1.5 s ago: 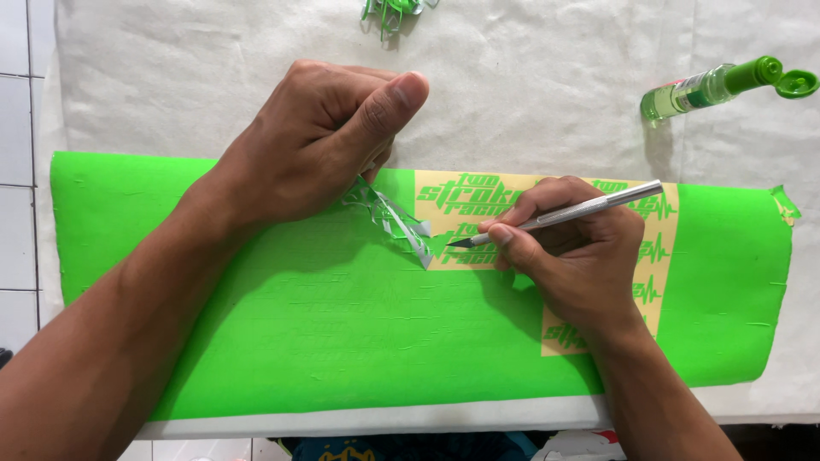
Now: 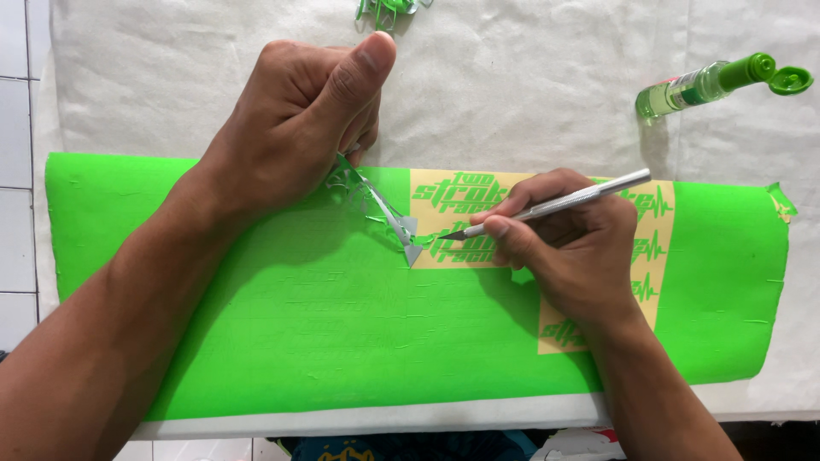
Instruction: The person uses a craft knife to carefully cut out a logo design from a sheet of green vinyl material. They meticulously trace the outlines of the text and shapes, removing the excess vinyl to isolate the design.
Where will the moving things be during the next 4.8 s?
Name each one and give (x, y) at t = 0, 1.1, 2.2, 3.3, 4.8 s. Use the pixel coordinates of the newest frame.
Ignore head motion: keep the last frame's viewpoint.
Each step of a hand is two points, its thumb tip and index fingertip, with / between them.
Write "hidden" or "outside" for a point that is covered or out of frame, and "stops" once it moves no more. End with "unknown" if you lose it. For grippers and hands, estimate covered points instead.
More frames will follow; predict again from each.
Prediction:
silver craft knife: (551, 206) (549, 209) (620, 166) (577, 190) (567, 197)
crumpled ball of green vinyl scraps: (389, 10) (389, 10) (389, 10) outside outside
strip of excess green vinyl: (374, 202) (362, 184) outside hidden hidden
left hand: (383, 49)/(333, 145) (339, 2)/(320, 128) outside outside outside
right hand: (484, 223)/(501, 214) (482, 225)/(497, 218) (559, 173)/(568, 172) (524, 197)/(529, 200) (509, 208)/(520, 204)

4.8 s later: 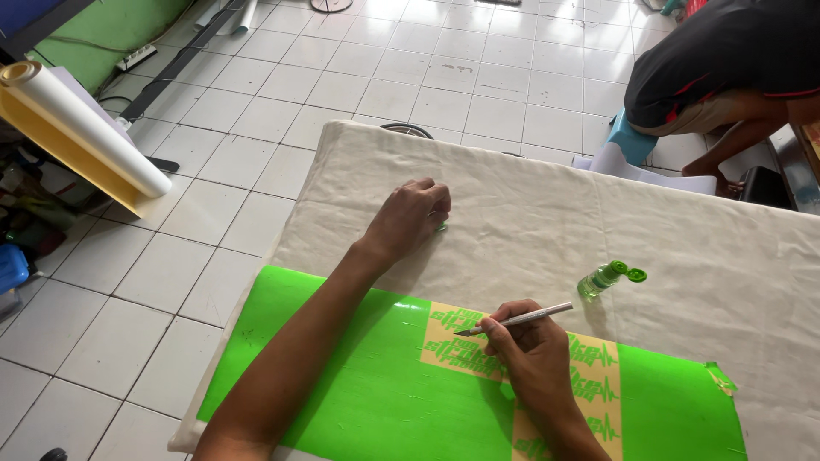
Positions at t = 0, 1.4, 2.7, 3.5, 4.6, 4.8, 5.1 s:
silver craft knife: (516, 320) (514, 321) (513, 323) (510, 324) (521, 318) (546, 316) (692, 332)
crumpled ball of green vinyl scraps: (438, 223) (437, 218) (417, 188) (407, 187) (426, 212) stops
left hand: (441, 214)/(442, 213) (428, 208)/(452, 196) (425, 191)/(427, 187) (427, 185)/(433, 170) (465, 226)/(444, 163) (497, 282)/(478, 192) (470, 434)/(466, 328)
right hand: (483, 322)/(491, 323) (483, 324)/(489, 325) (483, 326)/(490, 327) (479, 330)/(486, 331) (491, 321)/(497, 322) (519, 311)/(526, 311) (674, 318)/(683, 323)

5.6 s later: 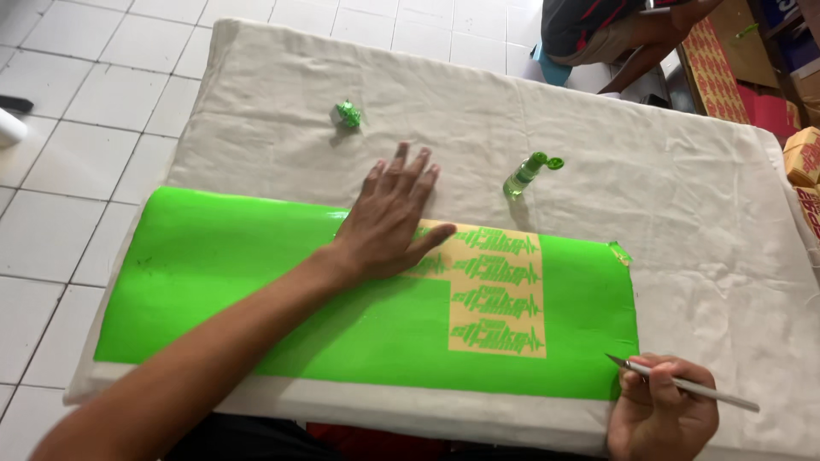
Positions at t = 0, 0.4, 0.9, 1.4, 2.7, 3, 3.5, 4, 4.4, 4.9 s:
silver craft knife: (683, 384) (677, 380) (676, 374) (689, 360) (653, 343) stops
left hand: (452, 234)/(432, 172) (455, 219)/(436, 174) (490, 223)/(481, 183) (502, 337)/(506, 308) (495, 370)/(497, 341) (492, 410)/(500, 342) (516, 449)/(516, 350) (445, 264)/(443, 187) (435, 268)/(442, 180) (447, 249)/(440, 183)
right hand: (663, 372)/(668, 374) (649, 364)/(655, 367) (651, 357)/(653, 360) (659, 362)/(639, 353) (515, 334)/(550, 326) (522, 332)/(551, 332) (525, 333)/(550, 331) (455, 278)/(461, 228) (445, 298)/(452, 225) (443, 298)/(448, 223)

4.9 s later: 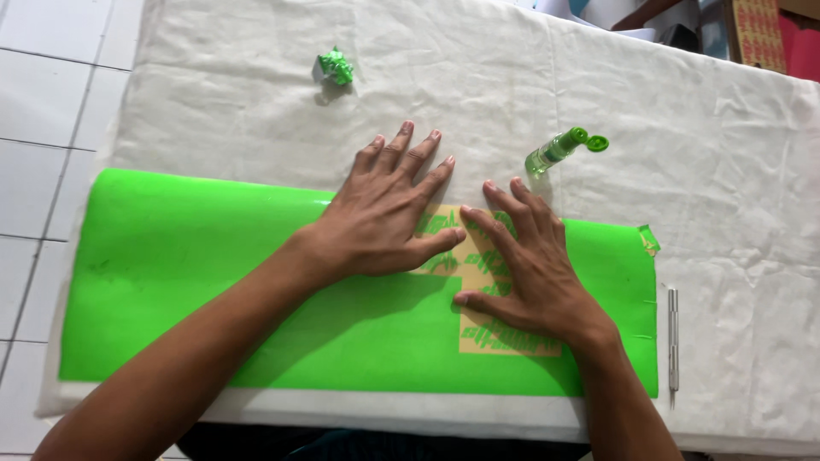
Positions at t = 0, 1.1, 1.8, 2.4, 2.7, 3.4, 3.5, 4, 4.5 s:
small bottle with green flip cap: (555, 151) (555, 151) (555, 151) (555, 151) (555, 151) (555, 151) (555, 151) (563, 147) (519, 83)
left hand: (460, 247)/(453, 162) (478, 368)/(487, 248) (443, 354)/(451, 253) (396, 348)/(390, 280) (399, 354)/(387, 281) (553, 201)/(575, 114) (571, 186)/(595, 104) (567, 173)/(590, 128) (530, 79)/(501, 58)
right hand: (455, 301)/(463, 215) (477, 316)/(523, 213) (451, 315)/(475, 229) (418, 336)/(434, 255) (406, 348)/(414, 271) (660, 132)/(697, 113) (649, 146)/(685, 124) (640, 151)/(652, 140) (636, 153)/(637, 151)

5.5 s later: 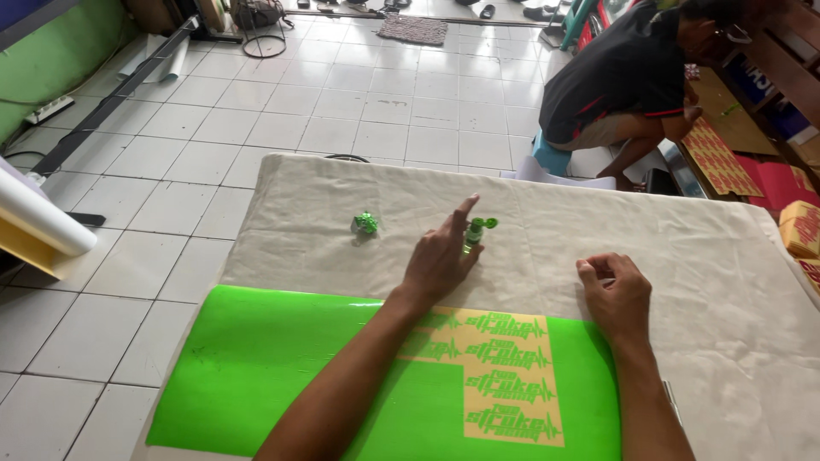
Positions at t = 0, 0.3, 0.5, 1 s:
left hand: (479, 247)/(473, 193) (522, 233)/(482, 146) (517, 349)/(504, 258) (457, 459)/(437, 378)
right hand: (581, 263)/(588, 267) (586, 264)/(590, 270) (602, 266)/(607, 271) (506, 436)/(524, 392)

